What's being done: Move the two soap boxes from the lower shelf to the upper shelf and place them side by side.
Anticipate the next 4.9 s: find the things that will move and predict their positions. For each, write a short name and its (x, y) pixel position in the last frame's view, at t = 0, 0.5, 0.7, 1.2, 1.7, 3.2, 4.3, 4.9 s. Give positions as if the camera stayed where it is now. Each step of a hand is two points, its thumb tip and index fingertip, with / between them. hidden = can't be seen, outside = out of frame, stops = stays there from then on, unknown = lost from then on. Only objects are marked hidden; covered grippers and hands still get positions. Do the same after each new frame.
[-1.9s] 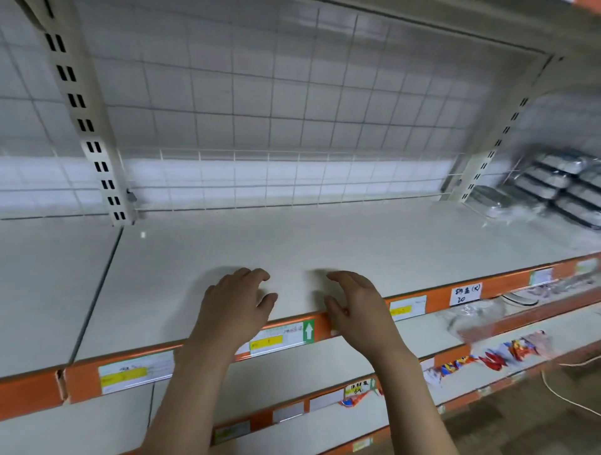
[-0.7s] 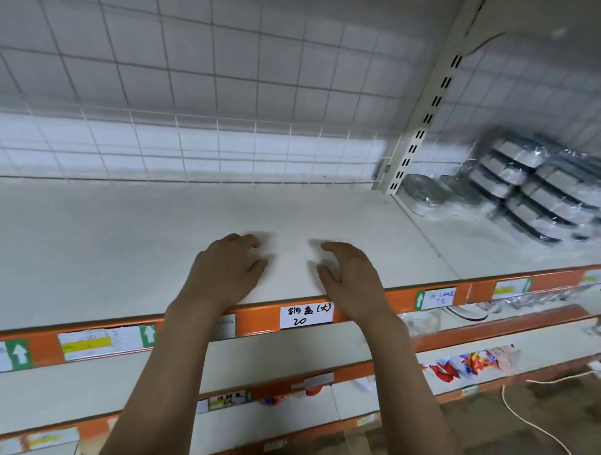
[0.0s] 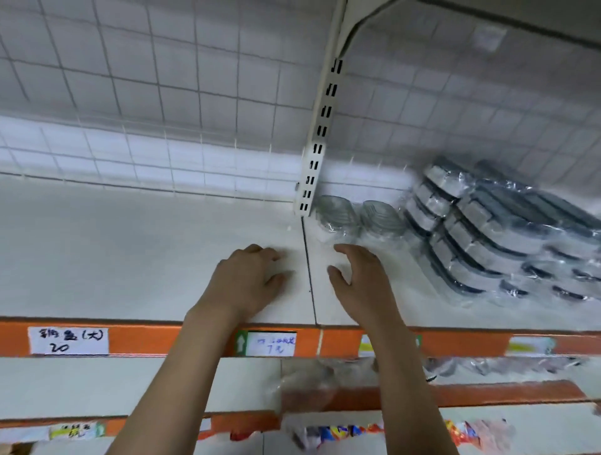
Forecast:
white soap box with clear lid: (336, 217) (336, 217) (338, 214) (337, 216) (309, 220) outside hidden hidden
white soap box with clear lid: (381, 220) (381, 220) (383, 216) (390, 219) (387, 232) outside hidden hidden
left hand: (285, 272)/(280, 251) (361, 241)/(354, 206) (364, 244)/(349, 210) (347, 234)/(349, 212) (338, 245)/(325, 223) outside unknown
right hand: (331, 267)/(333, 246) (380, 232)/(378, 210) (369, 228)/(372, 217) (377, 227)/(378, 216) (390, 238)/(380, 227) outside outside unknown

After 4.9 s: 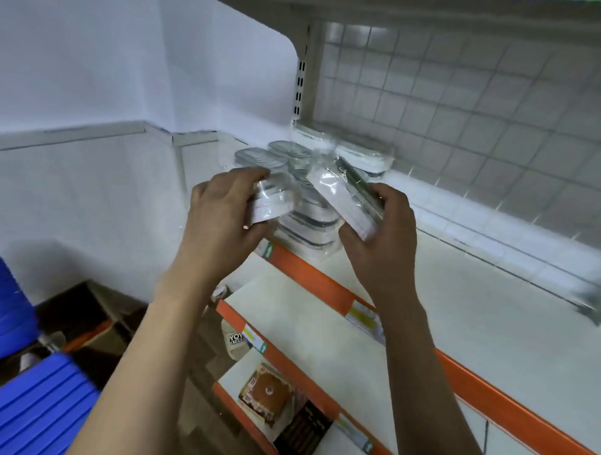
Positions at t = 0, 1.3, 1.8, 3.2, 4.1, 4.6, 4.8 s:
white soap box with clear lid: (269, 197) (275, 124) (276, 123) (302, 144) hidden hidden hidden
white soap box with clear lid: (346, 195) (323, 146) (323, 146) (348, 160) hidden hidden hidden
left hand: (268, 219)/(265, 174) (289, 155)/(301, 132) (296, 146)/(312, 131) (436, 326)/(443, 313) outside outside outside
right hand: (346, 227)/(366, 187) (323, 164)/(338, 150) (325, 162)/(336, 149) (475, 344)/(489, 319) outside outside outside

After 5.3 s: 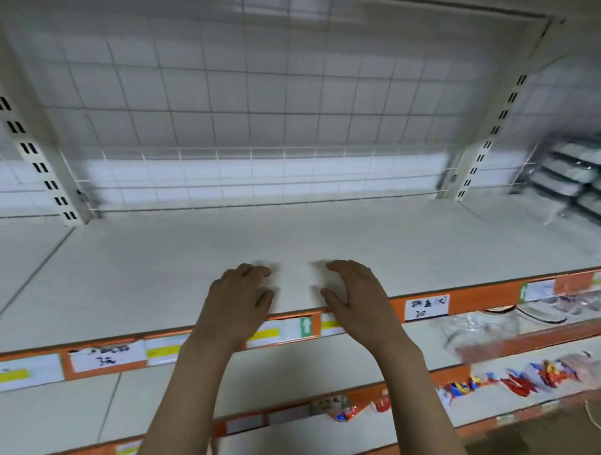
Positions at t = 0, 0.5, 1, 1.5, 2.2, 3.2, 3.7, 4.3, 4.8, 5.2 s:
white soap box with blue-gray lid: hidden outside outside outside outside outside outside outside (532, 228) (444, 241)
white soap box with blue-gray lid: hidden hidden hidden outside outside outside outside outside outside (534, 222)
left hand: (273, 284)/(271, 267) (381, 286)/(369, 266) (394, 266)/(380, 250) (509, 256)/(490, 239) outside/(598, 173) outside outside outside (590, 261)/(589, 223) (495, 293)/(484, 238)
right hand: (325, 289)/(326, 266) (438, 287)/(429, 270) (454, 260)/(446, 238) (554, 241)/(541, 221) outside outside outside outside outside (542, 241)/(547, 199)

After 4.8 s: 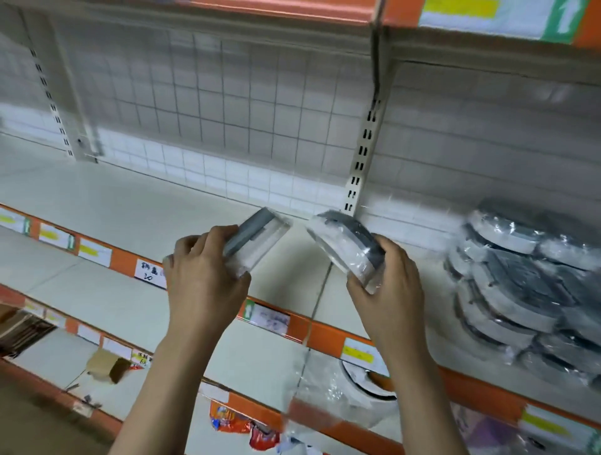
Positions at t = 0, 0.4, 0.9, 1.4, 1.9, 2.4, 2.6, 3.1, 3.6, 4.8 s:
white soap box with blue-gray lid: (254, 241) (136, 208) (44, 189) outside outside outside outside outside outside outside
white soap box with blue-gray lid: (347, 247) (209, 220) (90, 195) (1, 159) outside outside outside outside outside outside
left hand: (235, 274)/(233, 231) (100, 240)/(102, 191) (17, 211)/(14, 178) outside outside outside outside outside outside outside
right hand: (353, 278)/(371, 238) (217, 241)/(231, 203) (112, 219)/(100, 179) (19, 177)/(26, 153) outside outside outside outside outside outside

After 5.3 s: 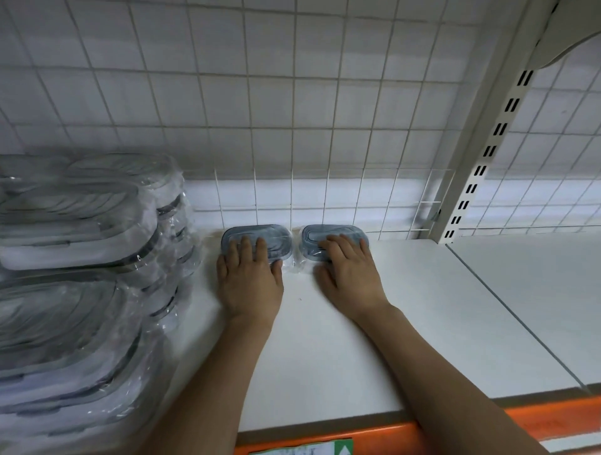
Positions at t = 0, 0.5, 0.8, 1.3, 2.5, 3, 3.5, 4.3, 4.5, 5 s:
left hand: (275, 265)/(257, 244) (279, 259)/(260, 229) (319, 259)/(299, 234) (501, 321)/(470, 302) outside outside outside outside outside outside
right hand: (323, 266)/(323, 249) (334, 262)/(326, 252) (356, 269)/(347, 239) (528, 325)/(507, 293) outside outside outside outside outside outside

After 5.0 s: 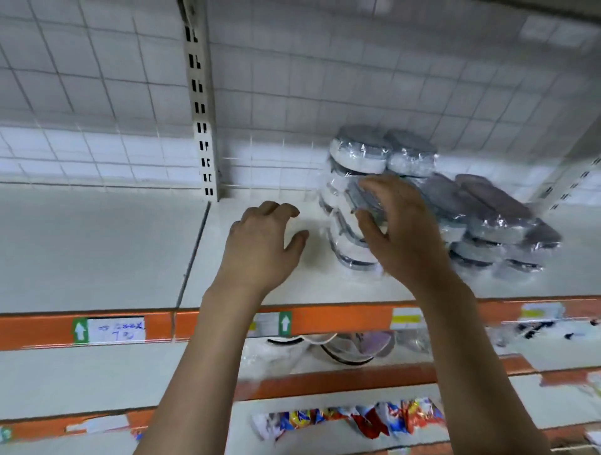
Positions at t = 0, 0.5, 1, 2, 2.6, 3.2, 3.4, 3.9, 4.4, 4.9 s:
white soap box with blue-gray lid: (363, 203) (363, 203) (372, 210) (217, 225) outside outside outside outside outside outside
white soap box with blue-gray lid: (441, 207) (441, 207) (433, 211) (299, 201) (9, 249) outside outside outside outside outside
left hand: (303, 227)/(294, 207) (417, 242)/(413, 182) (393, 244)/(393, 185) (209, 270)/(189, 225) outside outside outside outside unknown
right hand: (362, 207)/(362, 183) (438, 231)/(446, 185) (428, 248)/(428, 183) (324, 232)/(324, 187) (34, 281)/(34, 227) outside outside outside outside outside

